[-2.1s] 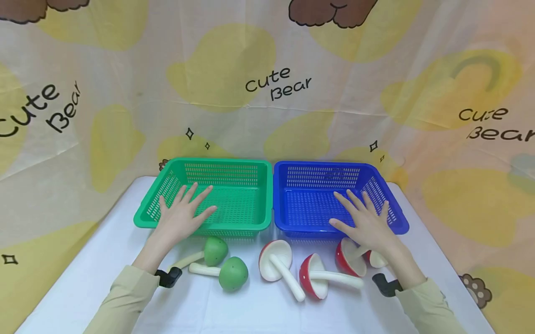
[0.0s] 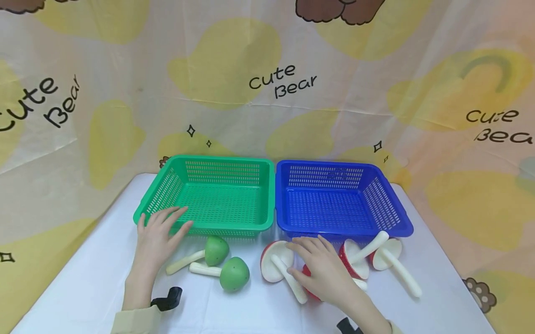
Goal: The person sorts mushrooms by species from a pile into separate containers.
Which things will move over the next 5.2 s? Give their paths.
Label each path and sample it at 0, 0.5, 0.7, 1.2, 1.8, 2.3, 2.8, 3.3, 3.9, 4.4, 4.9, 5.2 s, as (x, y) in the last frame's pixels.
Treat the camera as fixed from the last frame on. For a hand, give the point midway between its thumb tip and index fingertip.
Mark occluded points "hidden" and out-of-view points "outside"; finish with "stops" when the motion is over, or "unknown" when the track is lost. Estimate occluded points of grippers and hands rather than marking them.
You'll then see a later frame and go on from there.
red-capped toy mushroom: (282, 267) (282, 267) (282, 267) (280, 267) (277, 266) (272, 258) (263, 241) (248, 219) (233, 203) (229, 201) (229, 211) (229, 212)
left hand: (185, 217) (181, 222) (180, 224) stops
right hand: (284, 259) (275, 269) (273, 272) (274, 272) (275, 270) (271, 264) (264, 248) (251, 224) (234, 204) (227, 202) (230, 210) (230, 212)

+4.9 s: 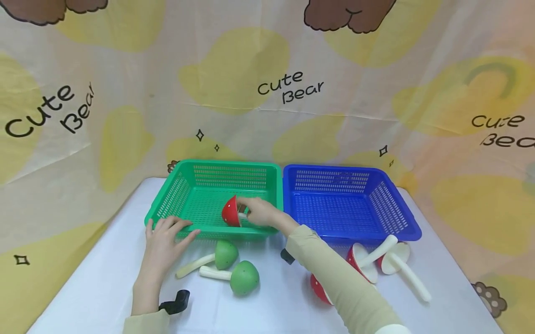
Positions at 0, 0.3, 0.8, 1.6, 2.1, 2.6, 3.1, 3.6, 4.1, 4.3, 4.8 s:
right hand: (239, 213) (239, 215) (239, 219) (248, 216) (258, 222) (275, 227) (295, 239) (313, 252) (330, 267) (331, 273) (333, 279)

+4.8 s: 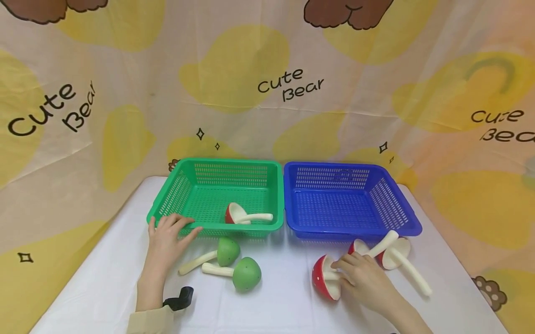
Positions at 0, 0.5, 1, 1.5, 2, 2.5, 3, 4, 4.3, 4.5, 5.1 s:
red-capped toy mushroom: (334, 277) (334, 277) (333, 277) (329, 271) (319, 260) (303, 244) (286, 228) (254, 197) (250, 190) stops
right hand: (335, 275) (333, 277) (333, 276) (329, 270) (321, 259) (305, 245) (286, 228) (254, 194) (249, 189) stops

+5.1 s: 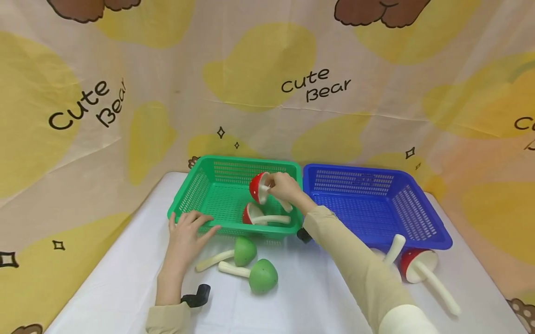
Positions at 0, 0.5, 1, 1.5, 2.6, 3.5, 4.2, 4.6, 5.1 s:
red-capped toy mushroom: (267, 190) (269, 197) stops
right hand: (264, 189) (266, 195) (267, 201) (273, 208) (310, 215) (359, 244) (396, 247) stops

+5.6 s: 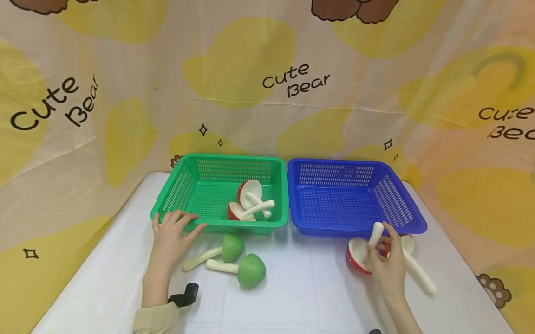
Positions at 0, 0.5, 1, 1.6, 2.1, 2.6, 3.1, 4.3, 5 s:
red-capped toy mushroom: (366, 251) (363, 250) (355, 245) (341, 233) (313, 209) (279, 190) (240, 182) (211, 197) (206, 211)
right hand: (375, 236) (371, 233) (361, 226) (344, 213) (314, 189) (276, 170) (235, 163) (208, 182) (204, 192)

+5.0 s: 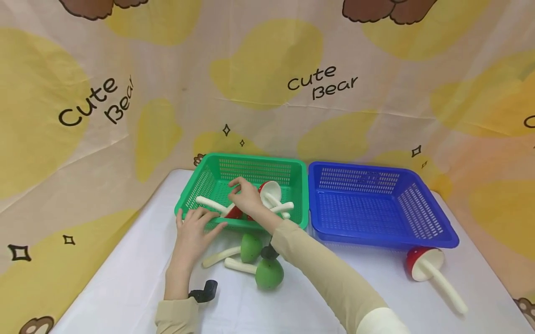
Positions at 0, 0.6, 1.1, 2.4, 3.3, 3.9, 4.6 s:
right hand: (226, 191) (244, 196) (273, 203) (355, 236) (394, 248) (416, 258) (429, 267)

